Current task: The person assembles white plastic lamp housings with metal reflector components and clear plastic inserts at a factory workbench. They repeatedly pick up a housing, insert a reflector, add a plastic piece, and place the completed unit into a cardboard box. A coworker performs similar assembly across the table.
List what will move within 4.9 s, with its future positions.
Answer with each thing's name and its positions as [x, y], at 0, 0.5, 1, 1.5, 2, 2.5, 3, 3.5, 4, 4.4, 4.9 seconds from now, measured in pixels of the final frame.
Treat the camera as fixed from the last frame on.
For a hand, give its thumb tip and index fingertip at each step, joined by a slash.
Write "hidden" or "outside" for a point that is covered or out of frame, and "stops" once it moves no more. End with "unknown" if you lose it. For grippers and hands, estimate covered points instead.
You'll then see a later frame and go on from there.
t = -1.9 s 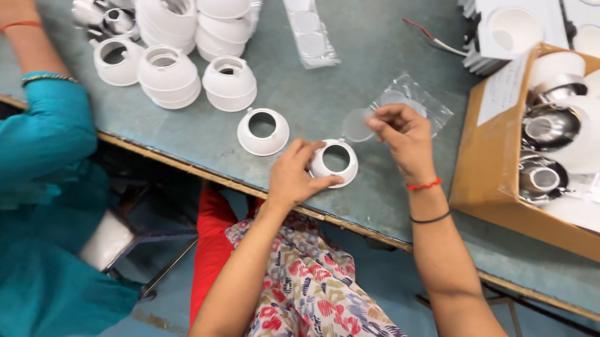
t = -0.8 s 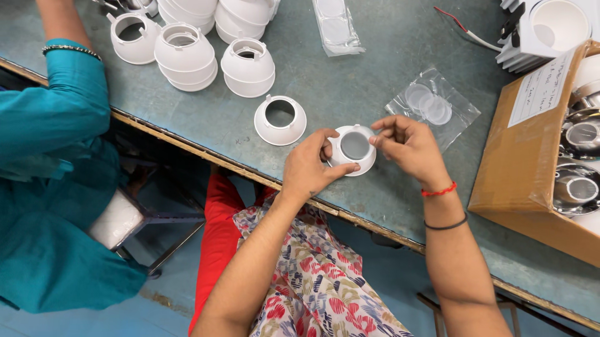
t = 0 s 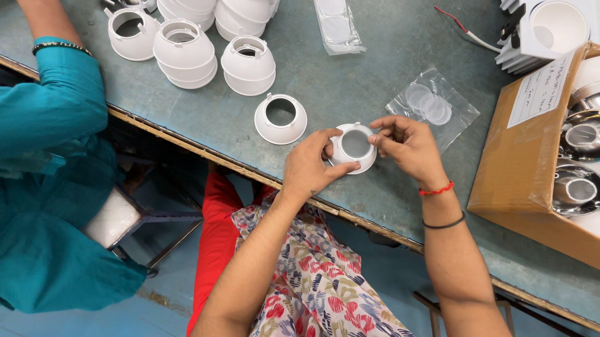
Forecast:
white plastic lamp housing: [352, 149] [352, 149] [351, 147] [366, 144] stops
white plastic lamp housing: [280, 119] [280, 119] [280, 119] [280, 119] [291, 124] [320, 148] [317, 154] stops
translucent plastic disc: [356, 142] [355, 143] [355, 141] [374, 140] stops
translucent plastic disc: hidden hidden hidden [427, 104] [455, 85] [349, 123] [328, 140] [323, 150] [326, 148] stops
left hand: [358, 166]/[339, 133] [356, 166]/[338, 132] [352, 165]/[344, 134] [325, 148]/[317, 135] [303, 142]/[279, 99] [331, 172]/[306, 125] [330, 174]/[304, 133] [334, 172]/[299, 144] [334, 180]/[311, 130] [336, 178]/[311, 129] [332, 177]/[319, 130]
right hand: [373, 139]/[373, 129] [367, 140]/[374, 137] [368, 132]/[373, 129] [411, 112]/[439, 93] [467, 83]/[455, 78] [367, 132]/[362, 121] [342, 154]/[345, 150] [336, 166]/[337, 163] [343, 158]/[345, 159] [344, 161]/[341, 157] [357, 148]/[345, 141]

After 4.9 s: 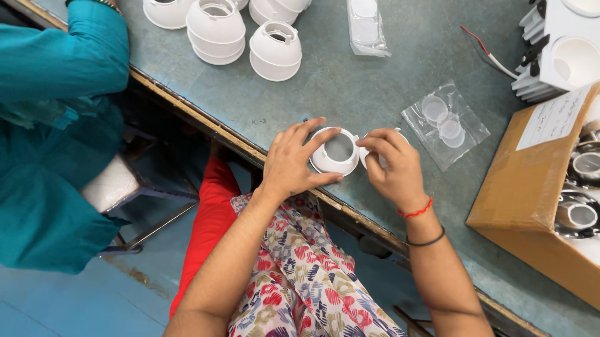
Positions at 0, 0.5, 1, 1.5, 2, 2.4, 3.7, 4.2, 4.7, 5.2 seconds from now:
white plastic lamp housing: [335, 153] [335, 152] [333, 151] [338, 166] [337, 166] [333, 166] [336, 148] [349, 146] [345, 150] [341, 153]
translucent plastic disc: [338, 147] [340, 147] [340, 147] [342, 160] [343, 163] [339, 162] hidden [351, 145] [349, 146] [347, 148]
shiny metal reflector: hidden hidden hidden hidden hidden hidden outside outside [322, 136] [435, 207]
shiny metal reflector: hidden hidden hidden hidden hidden hidden hidden outside [296, 101] [298, 99]
left hand: [339, 179]/[336, 130] [340, 179]/[339, 141] [341, 179]/[335, 140] [335, 146]/[331, 141] [331, 156]/[330, 141] [312, 148]/[320, 130] outside [336, 128]/[326, 96] [297, 108]/[291, 89] [311, 122]/[294, 91]
right hand: [370, 154]/[359, 145] [360, 174]/[350, 165] [352, 171]/[352, 162] [345, 181]/[354, 173] [341, 183]/[351, 173] [343, 179]/[335, 162] outside outside [310, 153]/[320, 114] [414, 212]/[450, 195]

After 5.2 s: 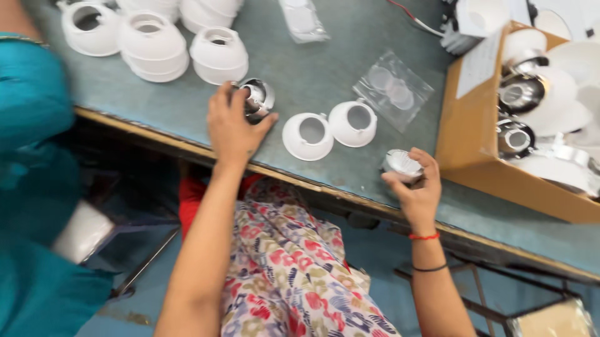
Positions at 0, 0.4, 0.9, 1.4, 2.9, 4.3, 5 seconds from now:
white plastic lamp housing: [352, 124] [352, 124] [352, 124] [352, 124] [352, 124] [352, 124] [315, 141]
white plastic lamp housing: [307, 137] [307, 137] [310, 157] [308, 166] [304, 175] [582, 65] hidden
translucent plastic disc: [358, 117] [358, 117] [358, 117] [358, 117] [358, 117] [358, 117] [323, 139]
translucent plastic disc: [312, 130] [312, 130] [309, 152] [308, 161] hidden hidden hidden
shiny metal reflector: [402, 166] [397, 179] [379, 178] [329, 156] [299, 171] [585, 65] hidden
shiny metal reflector: [254, 98] [256, 102] [256, 102] [256, 102] [256, 102] [256, 102] [281, 131]
left hand: [272, 117]/[248, 92] [292, 141]/[279, 124] [316, 182]/[303, 125] [316, 191]/[304, 123] [311, 192]/[302, 156] [256, 138]/[262, 123] [285, 153]/[267, 102]
right hand: [386, 175]/[411, 152] [398, 179]/[396, 169] [375, 204]/[393, 159] [326, 182]/[328, 134] [336, 148]/[314, 94] [567, 63]/outside [305, 162]/[313, 123]

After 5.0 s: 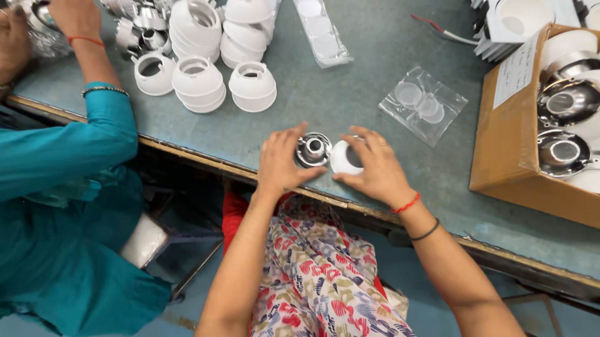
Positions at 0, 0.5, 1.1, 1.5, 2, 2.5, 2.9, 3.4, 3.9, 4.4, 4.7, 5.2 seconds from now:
white plastic lamp housing: [348, 157] [375, 154] [376, 168] [353, 172] [351, 174] [367, 172] [368, 175] [355, 177] [347, 181] [347, 176] stops
translucent plastic disc: [355, 155] [378, 154] [375, 163] [351, 167] [361, 168] [371, 169] hidden hidden hidden hidden hidden hidden
shiny metal reflector: [313, 150] [365, 186] [431, 190] [422, 178] [358, 166] [349, 167] [371, 164] [363, 167] [361, 169] [377, 165] [367, 167] [365, 167]
left hand: [319, 170]/[301, 124] [370, 216]/[356, 156] [376, 189]/[383, 147] [362, 198]/[338, 151] [352, 197]/[340, 146] [364, 192]/[347, 138] [380, 192]/[368, 136] [365, 195]/[344, 137] [345, 203]/[331, 142] [352, 202]/[332, 143] stops
right hand: [339, 178]/[345, 140] [362, 216]/[375, 168] [413, 195]/[438, 179] [396, 193]/[427, 161] [346, 189]/[362, 148] [356, 199]/[380, 150] [349, 203]/[378, 151] [352, 207]/[366, 160] [342, 198]/[356, 158] [355, 194]/[371, 155] [348, 194]/[361, 157] [352, 196]/[377, 150]

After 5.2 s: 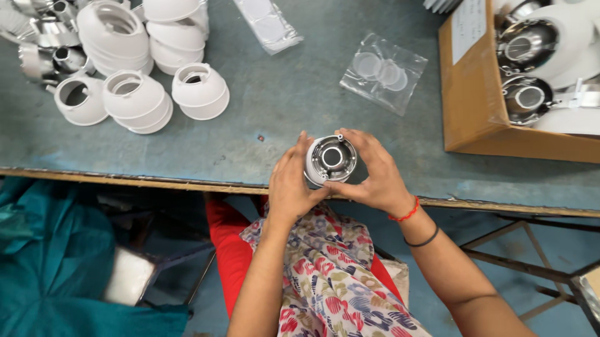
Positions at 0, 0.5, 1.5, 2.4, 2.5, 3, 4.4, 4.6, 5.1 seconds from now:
white plastic lamp housing: [323, 163] [323, 163] [321, 172] [322, 165] [325, 165] [326, 162] [335, 159] [334, 160] [314, 158]
shiny metal reflector: [333, 157] [331, 157] [328, 159] [324, 158] [327, 159] [326, 157] [330, 151] [330, 156] [341, 147]
left hand: [332, 185]/[301, 130] [334, 187]/[302, 131] [339, 194]/[308, 132] [340, 177]/[323, 137] [342, 176]/[322, 137] [342, 174]/[322, 134] [314, 168]/[289, 126] [321, 175]/[291, 126] [329, 182]/[291, 128]
right hand: [329, 183]/[343, 131] [330, 184]/[338, 131] [334, 182]/[329, 135] [336, 114]/[323, 82] [360, 123]/[341, 84] [365, 136]/[340, 94] [268, 162]/[269, 118] [298, 181]/[294, 135] [321, 159]/[330, 135]

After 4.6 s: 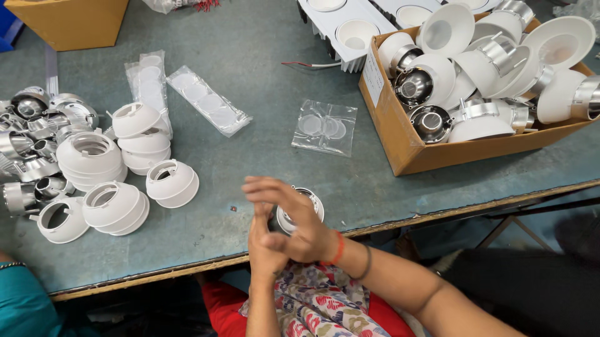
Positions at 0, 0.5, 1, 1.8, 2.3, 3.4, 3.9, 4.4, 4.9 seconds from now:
white plastic lamp housing: [304, 211] [284, 213] [281, 218] [283, 210] [284, 211] [289, 207] [296, 200] [299, 196] [302, 192]
shiny metal reflector: [299, 208] [304, 198] [298, 199] [299, 194] [299, 195] [304, 190] [309, 186] [311, 182] [314, 177]
left hand: [296, 228]/[257, 191] [305, 232]/[258, 193] [293, 215]/[262, 191] [305, 218]/[258, 185] [306, 218]/[260, 186] [311, 213]/[266, 182] [315, 207]/[268, 178] [317, 204]/[270, 174] [320, 202]/[278, 171]
right hand: [264, 239]/[254, 199] [290, 212]/[293, 189] [292, 203]/[290, 194] [297, 194]/[291, 186] [298, 194]/[292, 186] [305, 188]/[298, 182] [311, 179]/[305, 173] [315, 172]/[307, 168] [317, 167]/[309, 163]

